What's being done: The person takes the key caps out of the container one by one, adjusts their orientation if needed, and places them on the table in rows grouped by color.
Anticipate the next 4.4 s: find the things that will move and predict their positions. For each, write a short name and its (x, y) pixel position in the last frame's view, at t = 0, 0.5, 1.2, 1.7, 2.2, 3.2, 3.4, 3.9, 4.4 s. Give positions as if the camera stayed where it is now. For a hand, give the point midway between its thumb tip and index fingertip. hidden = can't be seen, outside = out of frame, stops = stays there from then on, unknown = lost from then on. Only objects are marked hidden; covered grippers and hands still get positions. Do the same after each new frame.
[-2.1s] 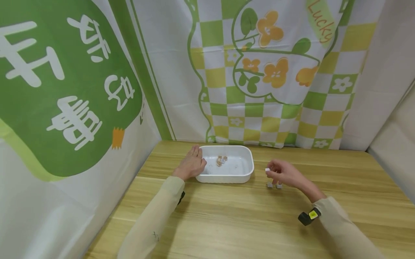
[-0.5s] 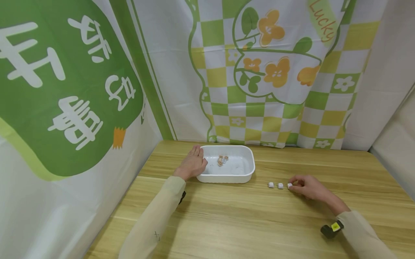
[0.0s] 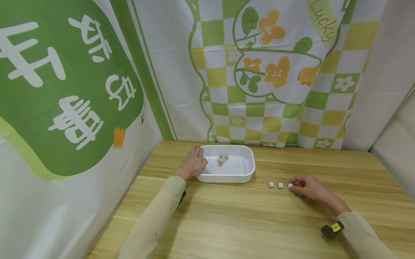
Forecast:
right hand: (281, 184) (282, 183) (271, 174) (259, 169) (250, 166) (232, 162) (229, 161) (224, 159) (221, 158)

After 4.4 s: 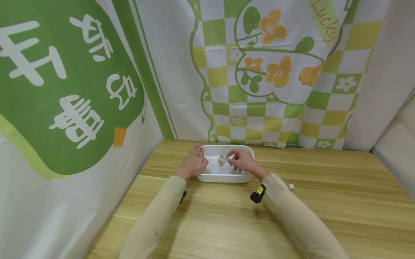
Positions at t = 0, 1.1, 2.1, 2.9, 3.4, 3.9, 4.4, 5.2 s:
white key cap: hidden hidden hidden hidden (225, 159) (226, 156) (227, 155) (234, 153)

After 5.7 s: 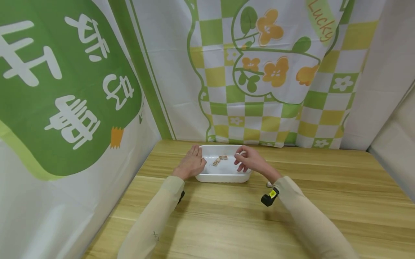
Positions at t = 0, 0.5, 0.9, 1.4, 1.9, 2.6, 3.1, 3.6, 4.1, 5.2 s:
white key cap: (237, 155) (241, 158) (249, 161) (258, 163) (265, 167) (278, 171) (288, 174) (294, 180) (297, 184) (299, 186)
right hand: (229, 155) (233, 160) (241, 162) (249, 165) (255, 169) (269, 172) (278, 174) (284, 180) (288, 184) (289, 185)

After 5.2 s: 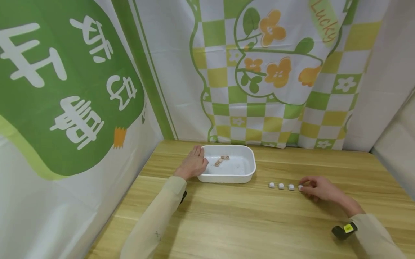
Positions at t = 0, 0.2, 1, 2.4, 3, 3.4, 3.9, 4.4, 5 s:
right hand: (291, 185) (289, 179) (266, 165) (229, 159) (221, 161) (218, 163) (215, 164) (212, 163) (211, 163)

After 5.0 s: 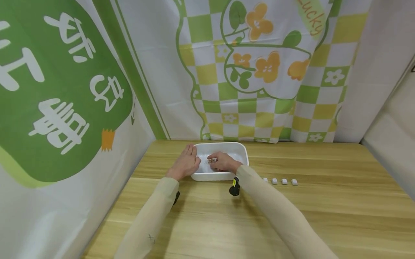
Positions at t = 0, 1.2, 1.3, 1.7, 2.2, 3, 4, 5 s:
beige key cap: (210, 162) (213, 161) (212, 161) (214, 158) (223, 155) (239, 157) (265, 171) (289, 183)
right hand: (204, 162) (207, 163) (206, 163) (210, 161) (216, 156) (230, 158) (257, 172) (280, 184)

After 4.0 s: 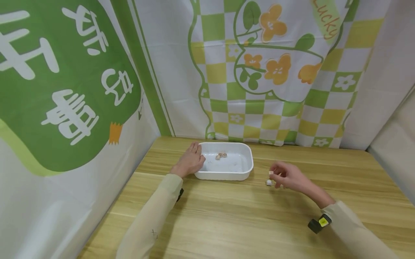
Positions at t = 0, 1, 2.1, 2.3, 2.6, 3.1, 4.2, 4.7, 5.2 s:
beige key cap: (271, 173) (294, 186) (302, 195) stops
right hand: (263, 173) (285, 187) (291, 193) (291, 193) (289, 188) (273, 179) (240, 168) (230, 160) (221, 157)

